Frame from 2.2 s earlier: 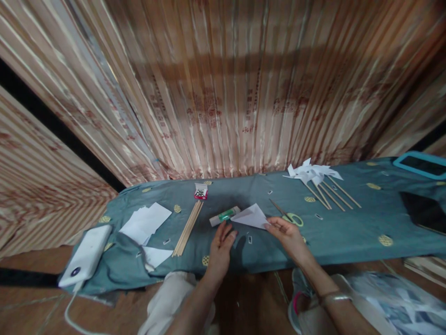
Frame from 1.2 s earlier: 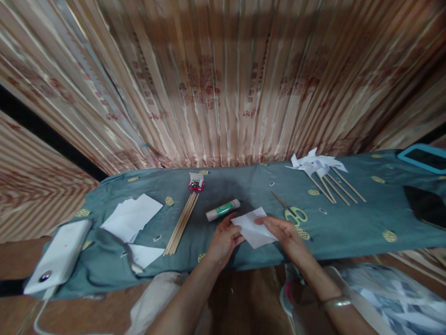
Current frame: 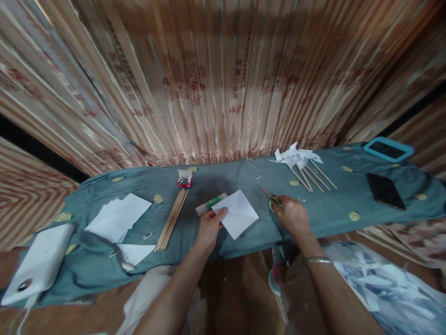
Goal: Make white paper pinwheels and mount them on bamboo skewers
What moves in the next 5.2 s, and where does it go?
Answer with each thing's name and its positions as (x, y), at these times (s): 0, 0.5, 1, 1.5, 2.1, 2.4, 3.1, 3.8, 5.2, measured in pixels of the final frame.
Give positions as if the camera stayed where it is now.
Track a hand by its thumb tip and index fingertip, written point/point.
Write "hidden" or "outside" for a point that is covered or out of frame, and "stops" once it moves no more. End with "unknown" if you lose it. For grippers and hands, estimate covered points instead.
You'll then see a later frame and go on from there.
creased white paper square: (236, 213) (236, 211) (237, 218) (239, 206) (236, 204) (234, 205) (228, 200) (218, 193) (219, 192)
green-handled scissors: (272, 198) (260, 198) (256, 196) (261, 194) (260, 194) (258, 196) (255, 205) (250, 236) (249, 237)
left hand: (230, 209)/(228, 209) (230, 207)/(229, 206) (232, 212)/(230, 210) (235, 211)/(233, 202) (242, 216)/(237, 212) (238, 214)/(234, 213) (230, 207)/(226, 208) (223, 199)/(220, 200) (224, 199)/(221, 199)
right hand: (275, 204)/(275, 200) (261, 200)/(261, 198) (249, 206)/(247, 196) (248, 203)/(252, 196) (246, 200)/(252, 196) (245, 202)/(249, 197) (243, 215)/(247, 207) (244, 248)/(240, 239) (245, 252)/(240, 243)

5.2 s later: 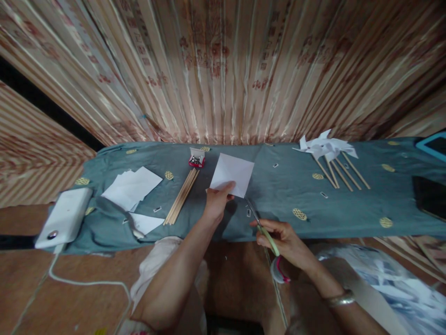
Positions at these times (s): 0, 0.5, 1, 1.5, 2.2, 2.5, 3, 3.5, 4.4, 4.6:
green-handled scissors: (260, 225) (258, 225) (256, 224) (248, 222) (253, 223) (255, 219) stops
right hand: (254, 240)/(248, 230) (253, 238)/(247, 229) (250, 236)/(245, 228) (241, 236)/(238, 228) (248, 234)/(242, 226) (248, 232)/(243, 225) stops

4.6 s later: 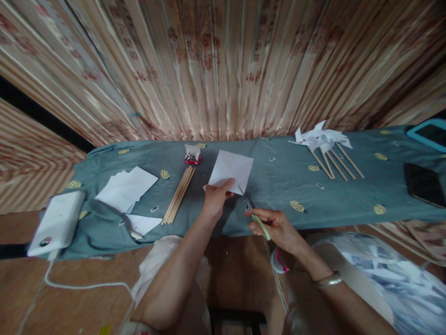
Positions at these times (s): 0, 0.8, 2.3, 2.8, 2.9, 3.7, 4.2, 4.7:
creased white paper square: (231, 172) (232, 173) (239, 178) stops
left hand: (237, 180)/(232, 179) (236, 182)/(232, 182) (243, 187)/(239, 187) stops

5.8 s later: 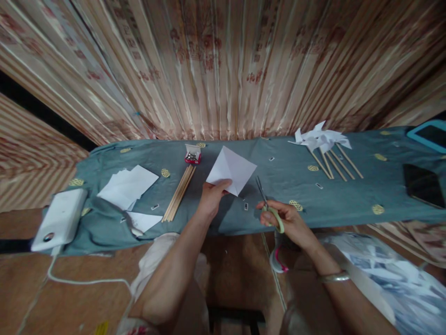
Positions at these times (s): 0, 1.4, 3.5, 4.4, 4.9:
creased white paper square: (231, 170) (241, 182) (234, 177) (233, 174) (243, 185)
green-handled scissors: (267, 205) (277, 192) (271, 199) (267, 198) (280, 184)
left hand: (233, 181)/(230, 179) (238, 188)/(238, 188) (232, 182)/(231, 182) (231, 181)/(230, 181) (239, 192)/(239, 189)
right hand: (261, 213)/(257, 210) (271, 195)/(278, 189) (266, 265)/(242, 246) (272, 204)/(272, 197) (279, 188)/(277, 185)

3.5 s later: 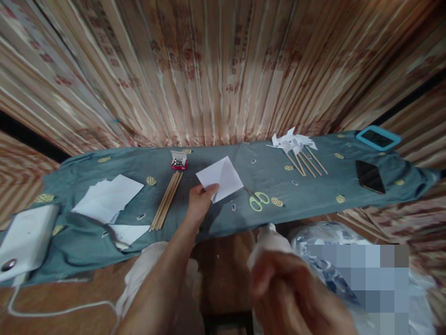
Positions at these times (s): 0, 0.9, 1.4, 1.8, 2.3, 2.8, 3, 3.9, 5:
creased white paper square: (220, 180) (219, 177) (229, 187) (237, 197) (234, 192) (231, 187) (222, 179) (218, 176) (218, 176)
green-handled scissors: (254, 196) (252, 197) (262, 183) (260, 183) (257, 186) (256, 186) (250, 197) (233, 217) (232, 217)
left hand: (219, 185)/(218, 185) (217, 184)/(217, 184) (226, 193)/(226, 191) (233, 201)/(232, 199) (230, 192)/(227, 191) (230, 186)/(226, 186) (221, 180)/(218, 181) (215, 177)/(213, 180) (216, 179)/(214, 180)
right hand: (252, 254)/(231, 242) (256, 202)/(256, 196) (261, 187)/(259, 184) (248, 192)/(252, 181) (245, 197)/(247, 187) (245, 191)/(247, 193) (243, 198)/(239, 198) (226, 224)/(223, 222) (225, 225)/(222, 222)

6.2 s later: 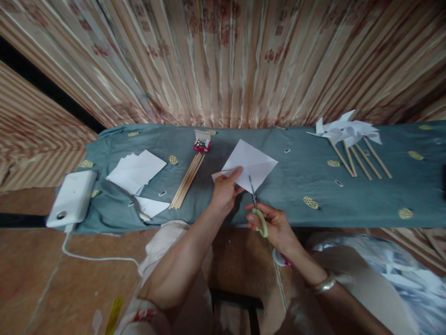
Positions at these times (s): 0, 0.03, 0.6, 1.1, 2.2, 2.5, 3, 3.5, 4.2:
creased white paper square: (248, 166) (248, 166) (251, 167) (251, 168) (239, 161) (252, 173) (263, 191) (262, 180) (245, 167)
green-handled scissors: (256, 208) (256, 208) (257, 207) (258, 207) (262, 213) (291, 192) (295, 188) (293, 185) (267, 211)
left hand: (245, 168)/(242, 169) (246, 168)/(242, 169) (248, 170)/(244, 171) (249, 170)/(245, 172) (238, 162)/(235, 163) (249, 171)/(245, 171) (264, 185)/(259, 187) (268, 187)/(262, 182) (248, 173)/(243, 170)
right hand: (245, 216)/(244, 212) (245, 216)/(244, 212) (244, 216)/(246, 212) (244, 217)/(248, 212) (254, 219)/(251, 216) (281, 193)/(275, 193) (278, 194)/(281, 188) (275, 187)/(279, 185) (260, 217)/(254, 219)

